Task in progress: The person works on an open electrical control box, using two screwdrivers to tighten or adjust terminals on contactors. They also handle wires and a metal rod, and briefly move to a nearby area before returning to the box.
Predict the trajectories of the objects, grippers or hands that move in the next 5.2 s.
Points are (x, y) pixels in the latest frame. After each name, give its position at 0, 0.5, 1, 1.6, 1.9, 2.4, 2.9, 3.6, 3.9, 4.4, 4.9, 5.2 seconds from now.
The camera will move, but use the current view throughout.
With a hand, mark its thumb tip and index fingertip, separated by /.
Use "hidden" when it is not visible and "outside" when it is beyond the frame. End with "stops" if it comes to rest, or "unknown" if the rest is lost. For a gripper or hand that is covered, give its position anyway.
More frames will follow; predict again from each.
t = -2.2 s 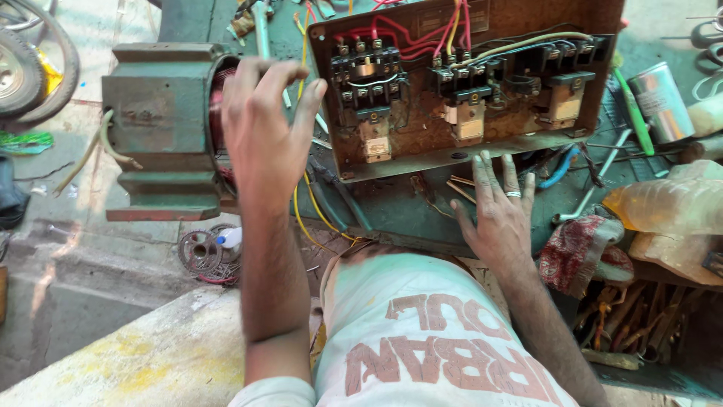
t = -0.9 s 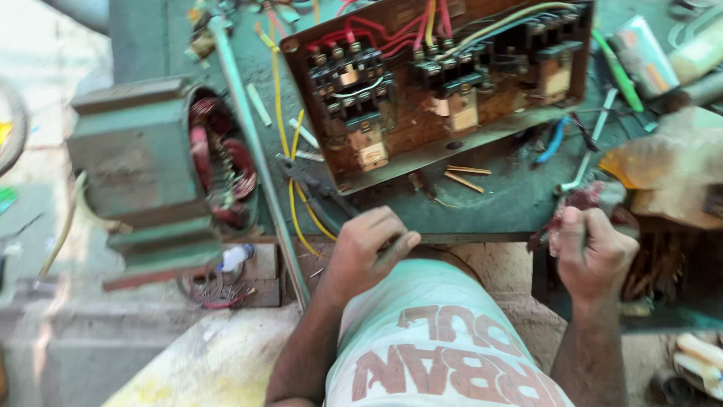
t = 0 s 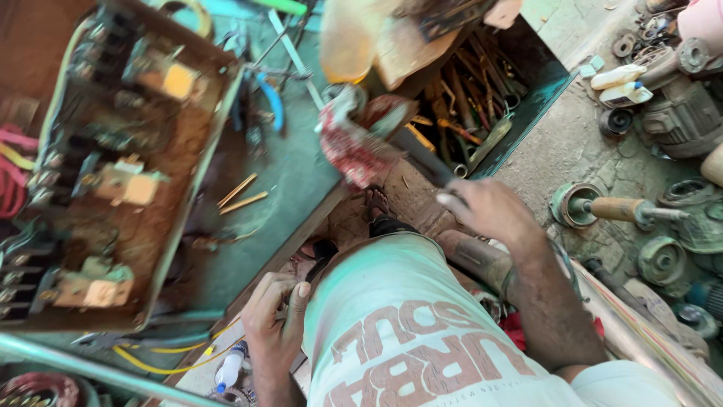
left hand: (310, 284)/(298, 290) (402, 250)/(393, 257) (422, 237)/(415, 243) (446, 203)/(437, 205) (416, 224)/(408, 232) (417, 216)/(410, 221) (415, 218)/(406, 225) (399, 237)/(391, 243) (396, 234)/(389, 239) (388, 238)/(381, 242) (393, 236)/(384, 240) (389, 231)/(379, 237)
right hand: (444, 199)/(450, 196) (500, 141)/(504, 137) (477, 104)/(461, 86) (444, 122)/(429, 114) (477, 84)/(470, 69) (441, 82)/(432, 59) (440, 82)/(437, 78) (448, 80)/(429, 82) (443, 87)/(432, 90) (449, 116)/(450, 123) (456, 103)/(443, 79) (446, 102)/(448, 77)

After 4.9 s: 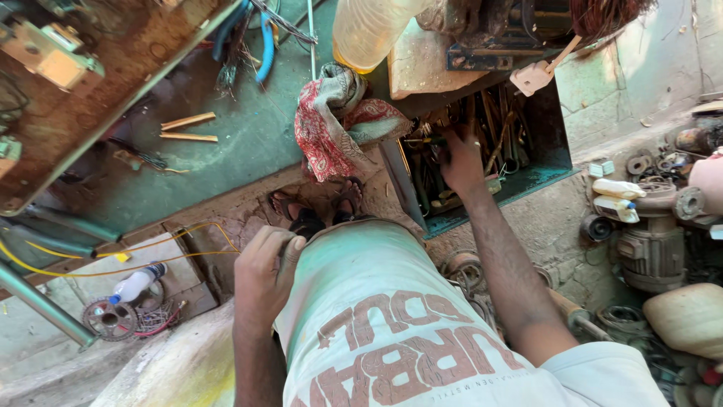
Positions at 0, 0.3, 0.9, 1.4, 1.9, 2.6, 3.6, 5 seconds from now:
short green screwdriver with yellow collar: hidden hidden (434, 194) (244, 210) (223, 205) (261, 183) (173, 224) outside
long green screwdriver with orange-sleeved shaft: hidden hidden hidden hidden hidden outside (572, 185) (205, 131)
left hand: (303, 240)/(294, 240) (300, 234)/(289, 235) (234, 220)/(225, 217) (159, 243)/(153, 221) (221, 220)/(220, 175) (277, 186)/(264, 157) (214, 216)/(171, 198) (31, 203)/outside
right hand: (436, 142)/(433, 113) (428, 136)/(441, 113) (441, 209)/(419, 194) (264, 230)/(254, 202) (405, 193)/(411, 188) outside (697, 208)/outside (222, 168)/(270, 102)

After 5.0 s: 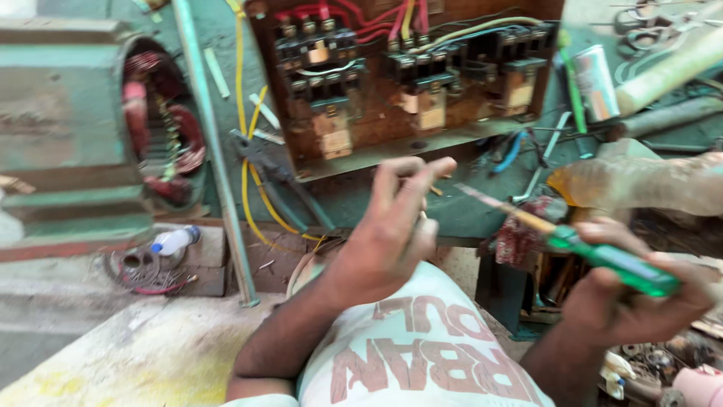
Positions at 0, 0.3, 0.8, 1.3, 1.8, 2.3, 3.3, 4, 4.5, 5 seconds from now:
short green screwdriver with yellow collar: (423, 215) (323, 219) (307, 163) (248, 128) (235, 123) (234, 123) (234, 123) (262, 138) (253, 149) (250, 127)
long green screwdriver with orange-sleeved shaft: (565, 237) (548, 210) (564, 177) (596, 137) (599, 97) (539, 66) (533, 63) (448, 44) (357, 26) (523, 37)
left hand: (428, 224)/(448, 161) (341, 225)/(313, 159) (297, 211)/(253, 164) (221, 158)/(176, 146) (200, 144)/(161, 134) (198, 141)/(157, 132) (199, 142)/(157, 132) (228, 164)/(183, 149) (227, 180)/(180, 168) (223, 155)/(176, 143)
right hand: (599, 276)/(654, 257) (576, 245)/(626, 229) (613, 219)/(604, 190) (656, 169)/(629, 146) (667, 110)/(662, 99) (601, 62)/(604, 55) (595, 57)/(600, 48) (420, 51)/(425, 37) (352, 34)/(347, 22) (492, 64)/outside

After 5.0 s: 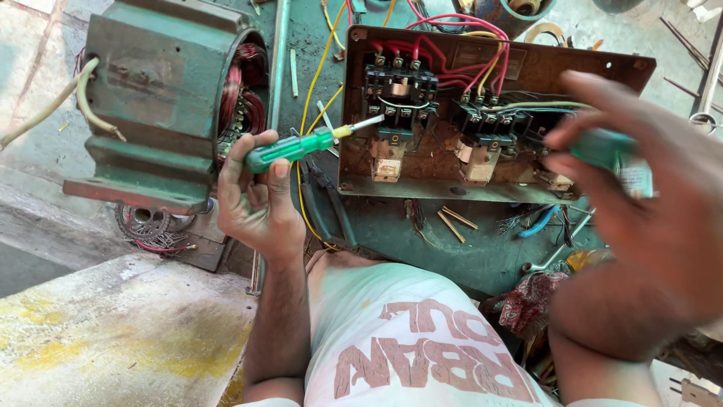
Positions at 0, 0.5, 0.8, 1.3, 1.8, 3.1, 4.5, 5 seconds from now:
short green screwdriver with yellow collar: (313, 142) (305, 130) (299, 129) (300, 129) (301, 130) (327, 143) (324, 134) (324, 133)
long green screwdriver with orange-sleeved shaft: (596, 148) (653, 180) (601, 162) (586, 149) (584, 148) (495, 85) (579, 142) (578, 141)
left hand: (281, 161)/(243, 138) (269, 141)/(238, 120) (264, 137)/(232, 118) (266, 140)/(233, 120) (267, 138)/(236, 119) (297, 163)/(261, 140) (290, 148)/(257, 126) (291, 148)/(258, 126)
right hand: (561, 162)/(584, 92) (711, 190)/(710, 178) (657, 167)/(675, 163) (639, 156)/(664, 151) (636, 153)/(661, 147) (478, 113)/(497, 37) (630, 144)/(661, 141) (632, 141)/(659, 137)

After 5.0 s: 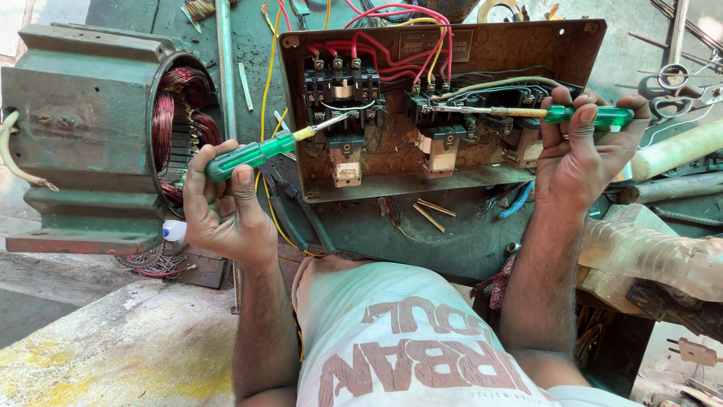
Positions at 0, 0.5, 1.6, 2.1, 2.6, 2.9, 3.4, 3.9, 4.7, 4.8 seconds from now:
long green screwdriver with orange-sleeved shaft: (541, 113) (453, 90) (372, 76) (378, 72) (585, 107) (555, 117) (546, 116) (548, 116) (374, 76) (373, 75)
right hand: (594, 106)/(622, 98) (419, 95)/(427, 72) (371, 83)/(363, 65) (360, 84)/(368, 57) (638, 97)/(697, 62) (604, 116)/(641, 106) (593, 115)/(628, 105) (604, 108)/(637, 98) (364, 85)/(368, 73) (364, 83)/(369, 74)

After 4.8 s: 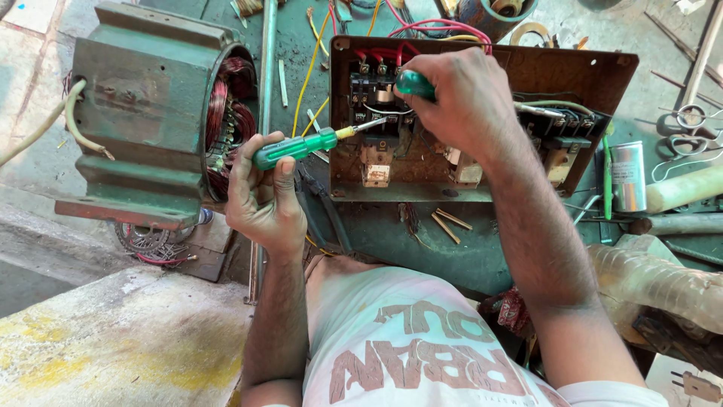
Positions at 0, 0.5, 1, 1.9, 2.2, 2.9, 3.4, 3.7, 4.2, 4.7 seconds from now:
short green screwdriver with yellow collar: (319, 141) (318, 141) (302, 142) (302, 142) (301, 142) (302, 141) (301, 140) (300, 141) (302, 142) (316, 137)
long green screwdriver with orange-sleeved shaft: (411, 84) (462, 64) (664, 157) (643, 151) (649, 164) (655, 159) (661, 158) (659, 156) (678, 161) (444, 104)
left hand: (286, 158)/(255, 138) (284, 156)/(255, 137) (270, 155)/(238, 135) (268, 153)/(238, 136) (269, 154)/(238, 135) (267, 153)/(236, 134) (268, 152)/(235, 134) (267, 152)/(235, 134) (273, 151)/(241, 132) (282, 153)/(250, 132)
right hand: (402, 91)/(408, 82) (445, 102)/(468, 60) outside (696, 157)/outside (693, 171)/outside (713, 164)/outside (717, 162)/outside (715, 162)/outside outside (430, 106)/(429, 84)

